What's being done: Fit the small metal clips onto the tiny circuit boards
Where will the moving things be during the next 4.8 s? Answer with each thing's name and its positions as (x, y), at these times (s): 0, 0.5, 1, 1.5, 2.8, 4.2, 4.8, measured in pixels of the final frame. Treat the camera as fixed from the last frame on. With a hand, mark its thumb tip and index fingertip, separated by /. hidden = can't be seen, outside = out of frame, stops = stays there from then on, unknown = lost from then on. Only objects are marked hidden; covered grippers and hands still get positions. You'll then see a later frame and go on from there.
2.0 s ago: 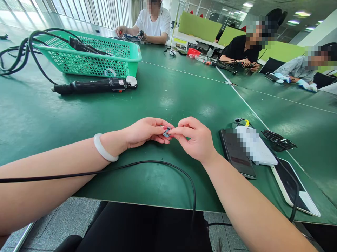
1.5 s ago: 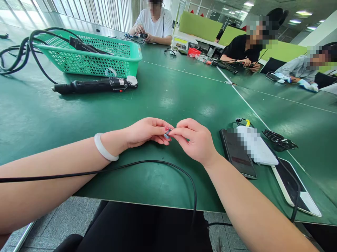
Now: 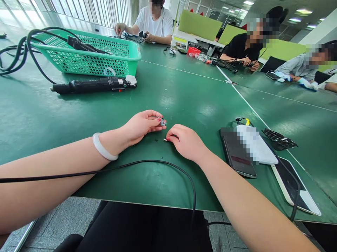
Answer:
tiny silver circuit board: (163, 122) (164, 124) (165, 127) (166, 132) (161, 120) (167, 124) (168, 126)
tiny black plastic piece: (156, 141) (156, 141) (156, 141) hidden (158, 140) (171, 126) (173, 127)
left hand: (163, 120)/(162, 118) (164, 122)/(163, 119) (166, 128)/(168, 123) (169, 139)/(170, 131) (166, 123)/(160, 118) (174, 125)/(168, 126) (174, 129)/(169, 124)
right hand: (169, 137)/(168, 142) (177, 134)/(175, 138) (173, 134)/(173, 138) (169, 133)/(169, 135) (160, 139)/(159, 142) (176, 127)/(169, 126) (173, 128)/(175, 128)

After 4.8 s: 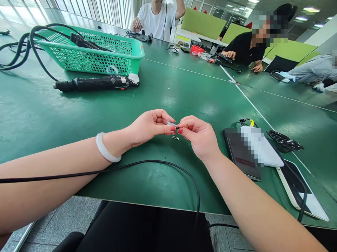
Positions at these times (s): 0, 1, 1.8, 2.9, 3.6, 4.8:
small silver metal clip: (175, 138) (175, 138) (177, 134) (181, 126) (178, 129) hidden
left hand: (178, 129)/(173, 123) (177, 131)/(170, 123) (174, 125)/(167, 120) (175, 129)/(168, 124) (176, 134)/(173, 129) (172, 134)/(172, 110)
right hand: (178, 128)/(179, 128) (179, 128)/(179, 123) (182, 134)/(177, 136) (187, 125)/(183, 129) (182, 128)/(178, 130) (178, 126)/(174, 123)

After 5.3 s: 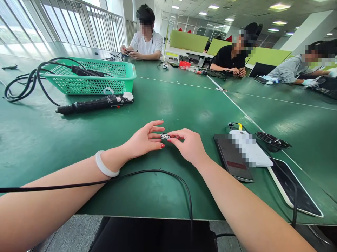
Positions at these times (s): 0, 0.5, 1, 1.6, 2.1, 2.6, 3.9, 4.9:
tiny silver circuit board: (165, 137) (164, 132) (146, 128) (84, 131) (86, 135) hidden hidden hidden
tiny silver circuit board: hidden hidden hidden hidden hidden hidden (152, 138) (159, 133)
left hand: (163, 146)/(163, 124) (165, 136)/(168, 128) (153, 131)/(155, 130) (86, 131)/(84, 129) (86, 135)/(88, 132) unknown
right hand: (169, 138)/(166, 136) (167, 136)/(165, 135) (162, 138)/(163, 135) (175, 131)/(173, 131) (177, 134)/(173, 135) (175, 135)/(171, 136) (171, 144)/(168, 140) (172, 139)/(170, 142)

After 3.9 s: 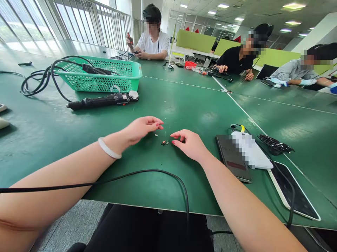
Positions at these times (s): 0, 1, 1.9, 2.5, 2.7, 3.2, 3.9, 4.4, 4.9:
tiny silver circuit board: (156, 135) (163, 131) (167, 136) stops
left hand: (163, 124)/(162, 124) (167, 133)/(169, 129) (169, 141)/(173, 133) (170, 140)/(173, 132) (170, 140)/(173, 133) (170, 137)/(175, 133) (165, 137)/(173, 127) (168, 137)/(173, 132) (173, 139)/(173, 133)

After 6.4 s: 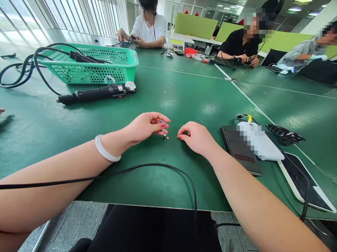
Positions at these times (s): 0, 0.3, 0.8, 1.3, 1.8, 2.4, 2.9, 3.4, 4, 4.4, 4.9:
tiny silver circuit board: (162, 124) (162, 125) (163, 126) (161, 125) (161, 124) (166, 131) (165, 129) (166, 126) (164, 127) stops
left hand: (166, 125)/(168, 123) (164, 124)/(166, 122) (165, 126)/(165, 122) (161, 126)/(164, 121) (161, 128)/(162, 123) (168, 136)/(168, 131) (168, 133)/(168, 128) (167, 130)/(167, 125) (164, 131)/(164, 126) stops
right hand: (180, 136)/(179, 137) (180, 134)/(177, 137) (166, 136)/(164, 137) (167, 134)/(165, 136) (166, 134)/(164, 137) (169, 129)/(166, 131) (171, 128)/(164, 130) (178, 128)/(166, 128) (173, 133)/(171, 138) (172, 133)/(171, 136) (174, 132)/(172, 136)

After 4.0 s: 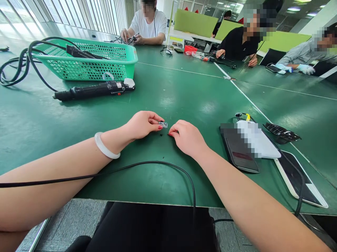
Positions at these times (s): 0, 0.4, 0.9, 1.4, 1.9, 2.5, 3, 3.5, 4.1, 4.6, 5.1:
small copper metal clip: (170, 134) (169, 132) (171, 134) (169, 129) (171, 126) hidden hidden hidden hidden hidden hidden
tiny black plastic piece: (161, 135) (161, 135) (161, 135) (161, 135) (161, 135) (161, 135) (161, 135) (161, 135) (163, 134) (169, 124) (169, 125)
left hand: (164, 129)/(163, 124) (163, 130)/(163, 125) (163, 130)/(163, 125) (164, 131)/(163, 126) (170, 132)/(167, 128) (170, 131)/(167, 127) (167, 123)/(166, 122) (166, 126)/(164, 122) (168, 123)/(162, 121) (170, 127)/(164, 125) (169, 129)/(166, 125)
right hand: (173, 132)/(170, 136) (171, 131)/(170, 134) (174, 130)/(171, 135) (172, 128)/(170, 133) (172, 124)/(171, 128) (171, 123)/(168, 124) (180, 134)/(176, 132) (180, 132)/(177, 136) (165, 132)/(163, 135) (172, 124)/(169, 129) (172, 125)/(170, 127)

